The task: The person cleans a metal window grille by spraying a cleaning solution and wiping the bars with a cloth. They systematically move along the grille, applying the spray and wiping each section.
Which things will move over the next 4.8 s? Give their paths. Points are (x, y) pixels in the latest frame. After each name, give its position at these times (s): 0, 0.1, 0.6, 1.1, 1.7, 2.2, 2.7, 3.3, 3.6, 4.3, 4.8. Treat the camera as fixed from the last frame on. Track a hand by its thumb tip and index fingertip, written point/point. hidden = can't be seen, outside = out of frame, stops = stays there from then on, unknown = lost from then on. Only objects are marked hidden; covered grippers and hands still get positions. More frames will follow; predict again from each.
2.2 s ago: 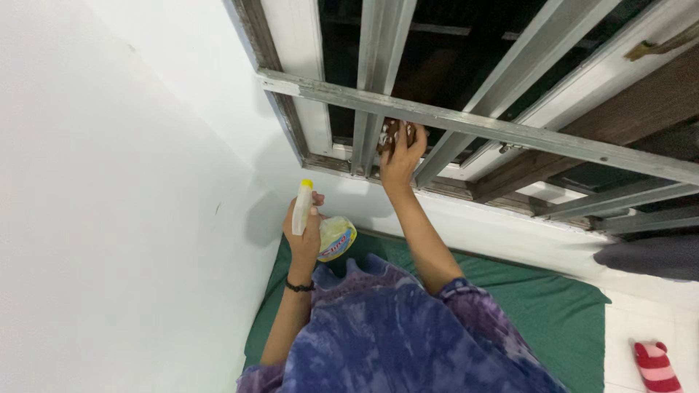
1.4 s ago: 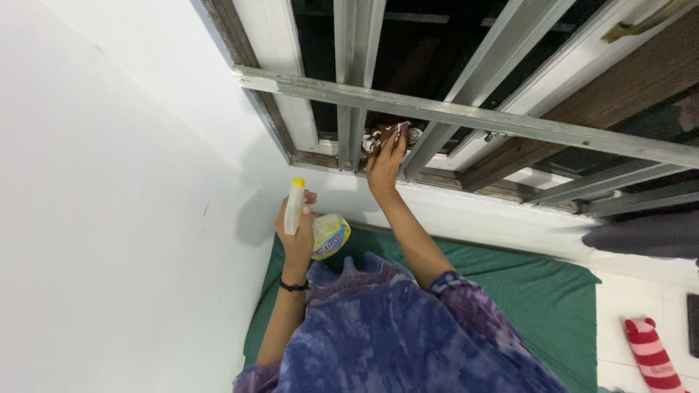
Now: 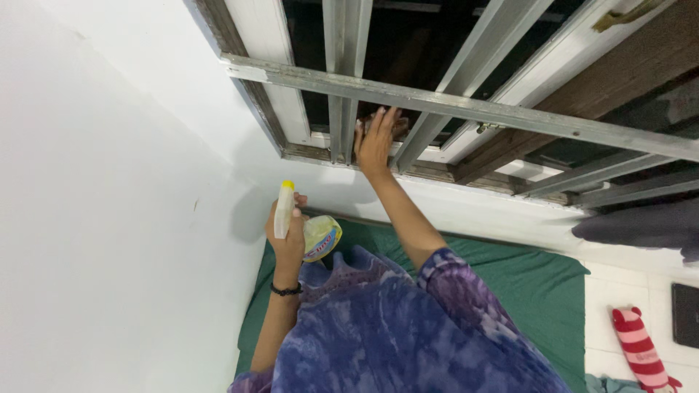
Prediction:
spray bottle with yellow nozzle: (312, 231) (311, 232) (313, 231) (309, 236) (296, 229) (279, 225) (261, 225) (248, 231) (258, 227) stops
brown and white patterned cloth: (383, 126) (378, 125) (385, 137) (375, 155) (320, 138) (311, 98) (314, 112) (304, 123) (293, 97) (313, 132) (291, 97)
left hand: (296, 207)/(296, 195) (295, 209)/(294, 195) (297, 208)/(295, 194) (293, 212)/(293, 198) (275, 205)/(274, 192) (260, 199)/(260, 185) (242, 200)/(244, 186) (228, 204)/(232, 191) (239, 201)/(242, 188) stops
right hand: (359, 125)/(382, 107) (367, 117)/(387, 97) (367, 144)/(362, 117) (366, 156)/(371, 139) (314, 157)/(302, 147) (300, 112)/(303, 103) (302, 128)/(305, 122) (288, 132)/(288, 125) (289, 100)/(284, 86) (305, 142)/(302, 131) (282, 99)/(278, 86)

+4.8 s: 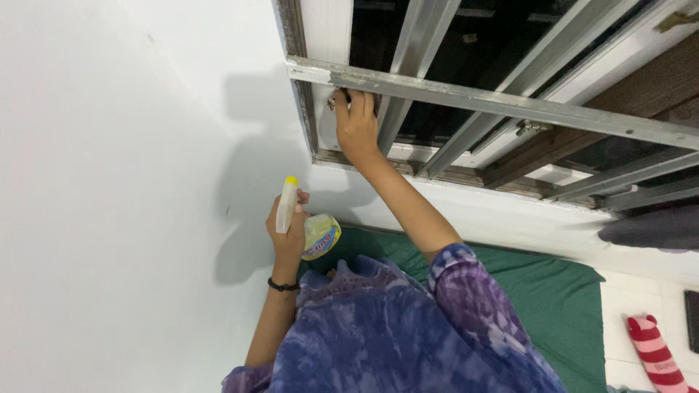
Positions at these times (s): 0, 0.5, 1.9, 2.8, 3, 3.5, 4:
spray bottle with yellow nozzle: (312, 230) (307, 231) (396, 188) (506, 113) (501, 114) (459, 132) (441, 110)
brown and white patterned cloth: (349, 102) (354, 130) (492, 167) (554, 119) (550, 111) outside outside
left hand: (298, 205)/(299, 191) (292, 205)/(293, 193) (386, 162)/(385, 136) (506, 64)/(497, 47) (503, 67)/(488, 48) (454, 93)/(453, 72) (440, 57)/(437, 44)
right hand: (340, 104)/(339, 90) (342, 141)/(340, 127) (502, 178)/(513, 173) (565, 126)/(580, 117) (565, 115)/(577, 103) outside outside

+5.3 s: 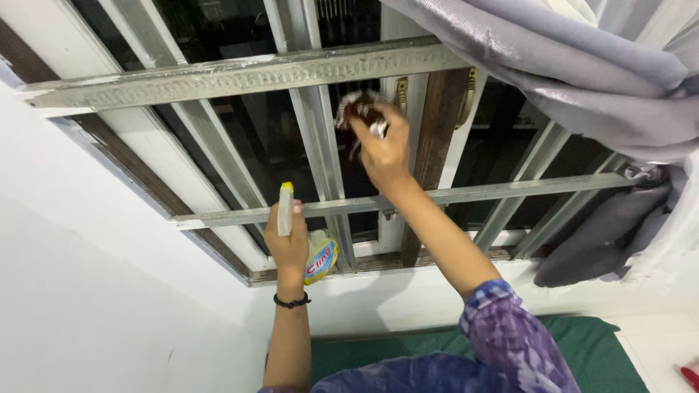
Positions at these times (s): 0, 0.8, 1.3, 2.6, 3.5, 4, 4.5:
brown and white patterned cloth: (360, 116) (362, 155) (362, 139) (367, 191) (370, 198) (370, 136) (373, 172)
left hand: (297, 206)/(298, 203) (308, 211)/(306, 204) (308, 213)/(307, 206) (305, 227)/(303, 216) (306, 232)/(304, 219) stops
right hand: (368, 132)/(355, 118) (367, 171)/(352, 160) (362, 157)/(349, 138) (365, 192)/(362, 179) (366, 188)/(353, 169) (379, 139)/(375, 111) (366, 186)/(358, 172)

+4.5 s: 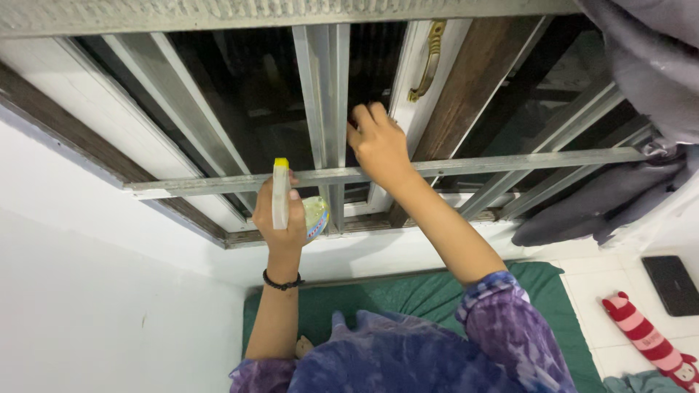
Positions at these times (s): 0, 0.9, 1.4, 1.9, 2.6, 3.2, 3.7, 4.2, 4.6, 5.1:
spray bottle with yellow nozzle: (309, 213) (300, 203) (301, 208) (268, 240) (265, 216) stops
brown and white patterned cloth: (363, 122) (386, 164) (356, 168) (306, 55) (302, 66) (306, 85) (308, 39) (323, 112) (320, 34) (327, 91)
left hand: (293, 192)/(287, 174) (282, 163)/(276, 149) (285, 160)/(278, 146) (244, 200)/(246, 187) (238, 178)/(234, 169) stops
right hand: (354, 138)/(345, 122) (391, 167)/(397, 150) (361, 167)/(364, 150) (314, 74)/(305, 41) (308, 83)/(305, 63) (302, 118)/(293, 91) (311, 60)/(297, 17) (296, 127)/(285, 108) (310, 45)/(294, 11) (295, 111)/(283, 92)

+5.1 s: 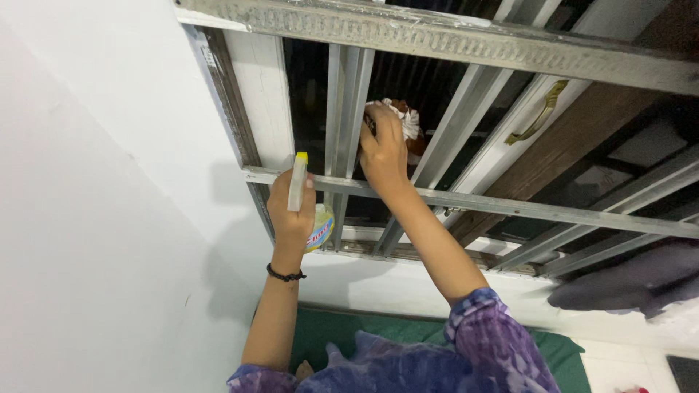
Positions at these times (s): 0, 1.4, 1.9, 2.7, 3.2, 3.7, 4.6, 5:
spray bottle with yellow nozzle: (317, 221) (316, 218) (319, 218) (322, 231) (321, 232) (320, 234) (324, 236) (325, 227)
brown and white patterned cloth: (399, 122) (372, 130) (383, 129) (388, 119) (377, 168) (392, 124) (416, 90) (397, 132)
left hand: (308, 180)/(306, 172) (302, 184)/(300, 173) (306, 187)/(304, 174) (312, 201)/(307, 189) (315, 202)/(311, 189) (316, 207)/(314, 193) (320, 201)/(319, 189) (316, 197)/(312, 181)
right hand: (366, 134)/(361, 116) (371, 150)/(374, 126) (369, 148)/(364, 127) (387, 132)/(382, 103) (372, 183)/(365, 158) (386, 142)/(378, 119) (400, 106)/(408, 67) (377, 154)/(375, 130)

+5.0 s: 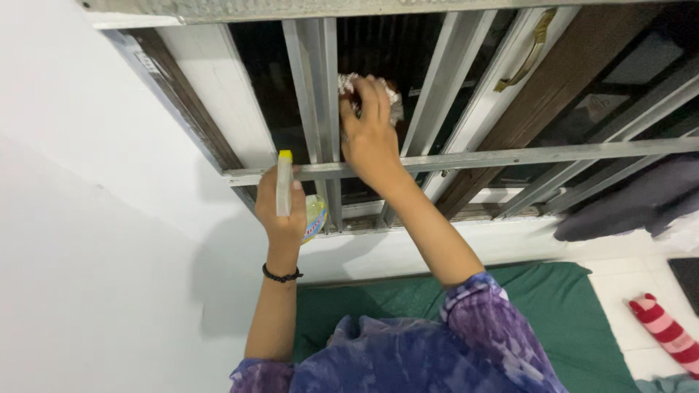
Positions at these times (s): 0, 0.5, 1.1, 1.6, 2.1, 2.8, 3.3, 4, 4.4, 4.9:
spray bottle with yellow nozzle: (310, 212) (309, 222) (286, 221) (265, 257) (237, 265) (208, 263) (189, 265) (199, 273) (204, 275) (220, 269)
brown and white patterned cloth: (368, 98) (359, 142) (340, 170) (281, 67) (283, 130) (266, 89) (255, 140) (253, 121) (258, 148) (253, 180)
left hand: (295, 182)/(288, 166) (293, 189)/(294, 176) (265, 190)/(263, 174) (241, 231)/(246, 213) (210, 238)/(218, 219) (177, 240)/(181, 221) (153, 244)/(161, 224) (165, 252)/(169, 234) (173, 254)/(174, 236) (187, 250)/(191, 229)
right hand: (351, 125)/(344, 100) (372, 159)/(362, 135) (353, 182)/(348, 165) (288, 100)/(278, 66) (243, 161)/(278, 125) (229, 84)/(224, 44) (235, 166)/(242, 136) (198, 135)/(226, 93) (262, 175)/(246, 141) (253, 198)/(242, 186)

